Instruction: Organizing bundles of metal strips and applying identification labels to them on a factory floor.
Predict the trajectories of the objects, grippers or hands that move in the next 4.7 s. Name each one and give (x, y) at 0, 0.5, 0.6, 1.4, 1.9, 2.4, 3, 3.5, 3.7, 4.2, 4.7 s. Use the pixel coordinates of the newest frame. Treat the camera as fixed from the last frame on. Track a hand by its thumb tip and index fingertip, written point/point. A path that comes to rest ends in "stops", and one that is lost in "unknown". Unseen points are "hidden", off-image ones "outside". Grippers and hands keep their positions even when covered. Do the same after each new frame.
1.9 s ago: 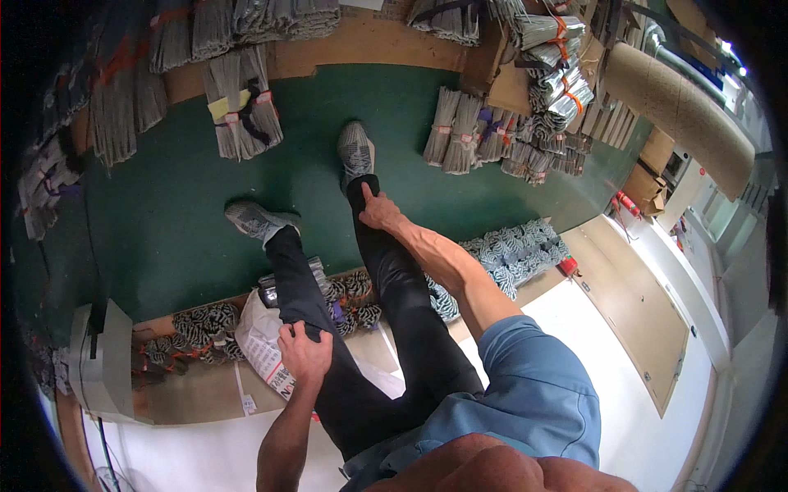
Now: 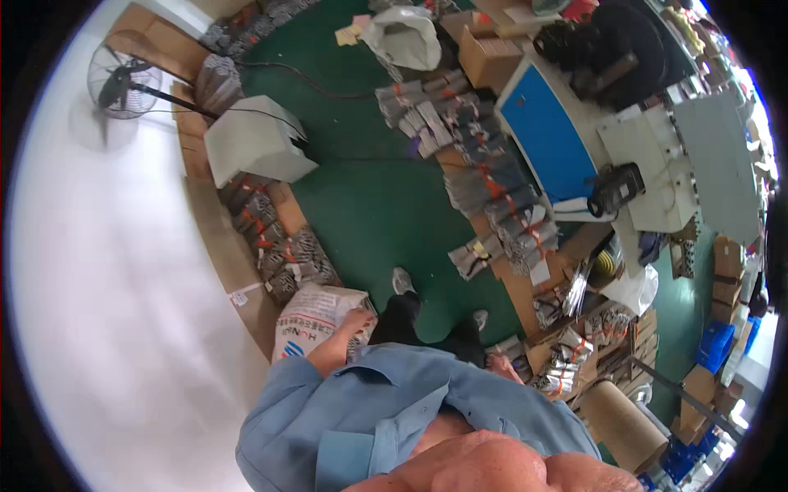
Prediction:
left hand: (371, 316)/(370, 316) (311, 270)/(313, 272) (320, 262)/(319, 261) (228, 88)/(228, 91) (228, 38)/(229, 41) outside/(238, 1) outside outside outside outside outside
right hand: (480, 353)/(476, 352) (462, 287)/(464, 284) (479, 250)/(483, 248) (359, 73)/(362, 76) (331, 25)/(335, 31) outside outside outside outside outside outside

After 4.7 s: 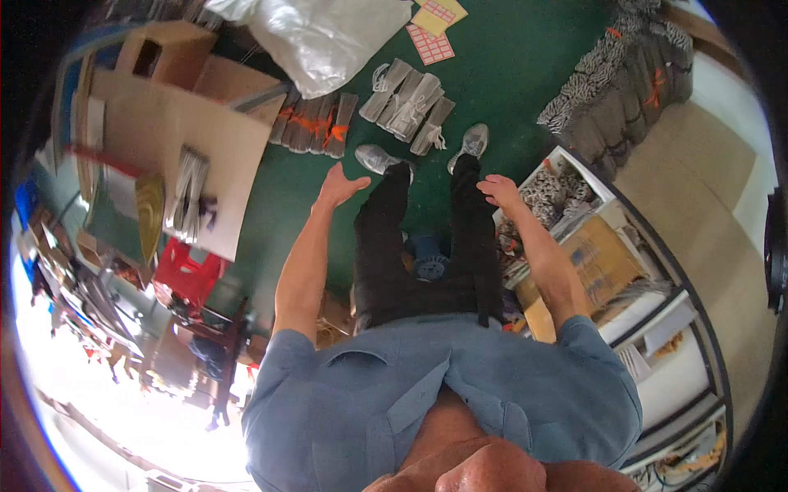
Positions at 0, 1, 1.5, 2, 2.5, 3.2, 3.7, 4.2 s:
bunch of metal strip bundles tied with white string: (408, 105) (407, 108) (454, 105) (494, 56) (503, 44) stops
left hand: (367, 181)/(340, 162) (401, 111)/(379, 93) (452, 112)/(434, 87) (493, 52)/(476, 35) (502, 43)/(474, 23) (421, 27)/(409, 11) (419, 17)/(412, 13) (422, 20)/(424, 18)
right hand: (480, 184)/(485, 179) (416, 126)/(422, 127) (461, 117)/(464, 124) (505, 58)/(507, 69) (519, 50)/(534, 61) (542, 46)/(547, 46) (520, 44)/(524, 38) (457, 26)/(455, 22)

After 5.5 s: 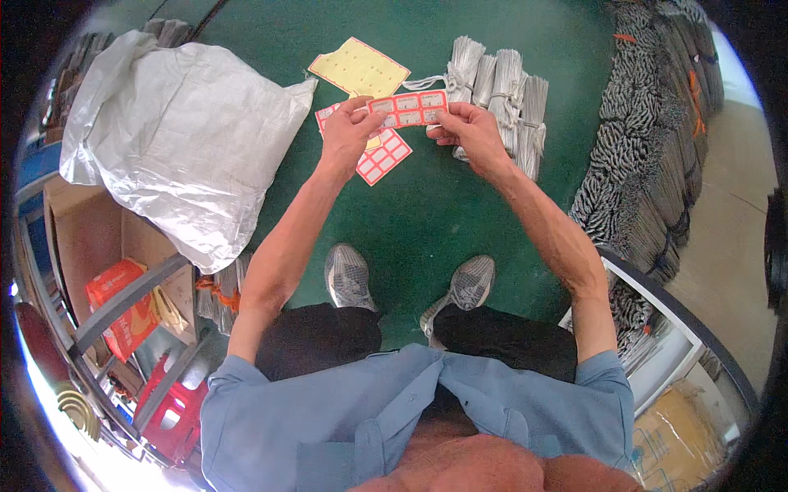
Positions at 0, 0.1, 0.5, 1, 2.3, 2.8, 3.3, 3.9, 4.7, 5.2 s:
half-used yellow sheet with six red labels: (335, 121) (336, 120) (360, 118) (344, 128) (340, 128) (352, 121) (354, 120) (352, 120) (341, 122) (336, 141)
small piece of red-bordered labels: (409, 109) (409, 109) (414, 119) (392, 178) (419, 186) (405, 200) (405, 200) (406, 201) (399, 184) (398, 160)
left hand: (382, 114)/(373, 100) (381, 116)/(372, 101) (372, 118)/(362, 107) (339, 151)/(311, 134) (341, 141)/(337, 136) (346, 138)/(348, 128) (348, 138)/(350, 128) (349, 138)/(350, 129) (353, 142)/(352, 140) (340, 154)/(340, 155)
right hand: (441, 113)/(433, 113) (441, 113)/(433, 114) (444, 121)/(437, 122) (415, 175)/(413, 176) (439, 195)/(442, 191) (426, 209)/(431, 201) (426, 208)/(430, 200) (426, 209)/(430, 199) (425, 189)/(426, 186) (421, 174)/(423, 174)

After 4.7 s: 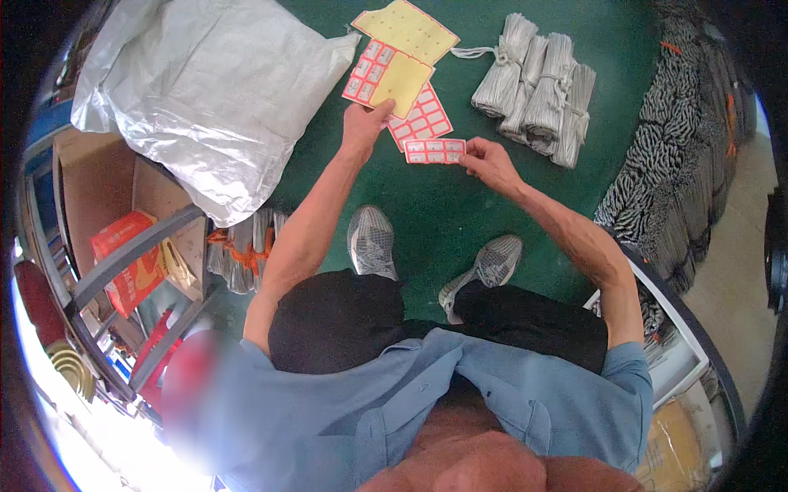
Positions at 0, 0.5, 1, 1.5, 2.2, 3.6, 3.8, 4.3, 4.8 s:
half-used yellow sheet with six red labels: (388, 77) (377, 97) (385, 95) stops
small piece of red-bordered labels: (435, 151) (437, 126) (433, 119) (439, 141) (445, 136) (454, 133) (451, 127) (450, 118) (441, 118)
left hand: (392, 101)/(391, 100) (377, 113)/(375, 115) (410, 110)/(404, 104) (421, 125)/(418, 128) (429, 122)/(428, 125) (439, 99)/(440, 105) (434, 94)/(439, 102) (427, 84)/(436, 94) (424, 94)/(434, 104)
right hand: (461, 160)/(463, 157) (460, 143)/(462, 143) (455, 137)/(456, 137) (449, 134)/(449, 114) (453, 120)/(449, 113) (459, 99)/(455, 97) (455, 99)/(456, 99) (454, 93)/(456, 93) (452, 102)/(455, 105)

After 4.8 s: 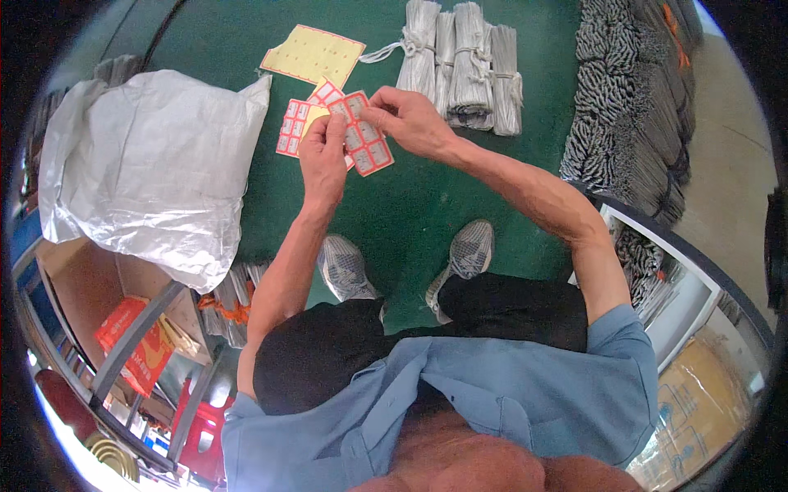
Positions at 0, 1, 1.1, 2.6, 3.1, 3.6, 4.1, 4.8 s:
small piece of red-bordered labels: (361, 133) (363, 128) (363, 128) (345, 109) (344, 101) (343, 104) (343, 105) (339, 122)
left hand: (336, 115)/(351, 121) (344, 116)/(358, 121) (344, 117)/(359, 121) (330, 111)/(349, 116) (344, 117)/(355, 124) (338, 119)/(351, 119) (355, 123)/(365, 123) (358, 130)/(365, 135)

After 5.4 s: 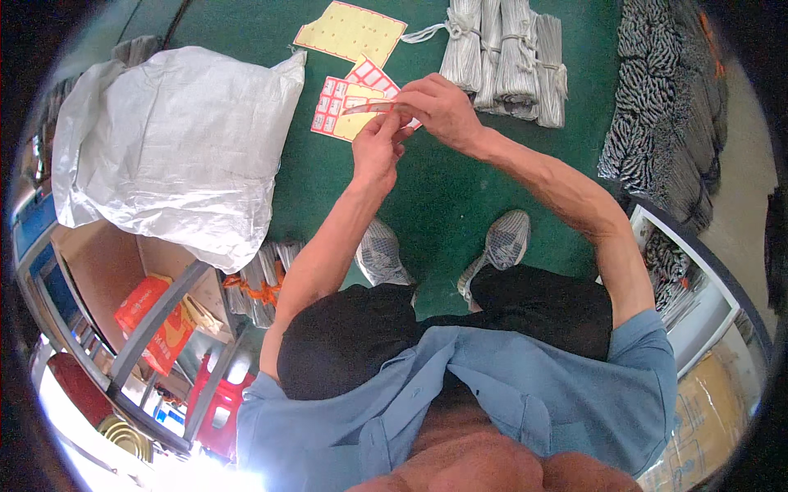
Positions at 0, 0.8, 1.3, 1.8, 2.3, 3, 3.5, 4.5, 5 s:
small piece of red-bordered labels: (374, 107) (395, 116) (416, 114) (415, 107) (413, 106) (410, 103) (409, 101) (415, 104) (419, 107)
narrow strip of red-bordered labels: hidden hidden hidden (382, 117) (378, 125) (377, 133) (378, 138) hidden hidden
left hand: (394, 111)/(402, 114) (376, 120)/(375, 110) (398, 117)/(395, 108) (364, 119)/(362, 110) (359, 127)/(357, 121) (362, 134)/(357, 126) (364, 137)/(362, 131) (402, 104)/(404, 90) (428, 116)/(411, 105)
right hand: (408, 113)/(401, 102) (403, 99)/(396, 102) (431, 96)/(418, 102) (442, 115)/(437, 114) (434, 119)/(444, 107) (431, 115)/(444, 106) (431, 115)/(439, 104) (430, 118)/(435, 102) (427, 109)/(423, 88)

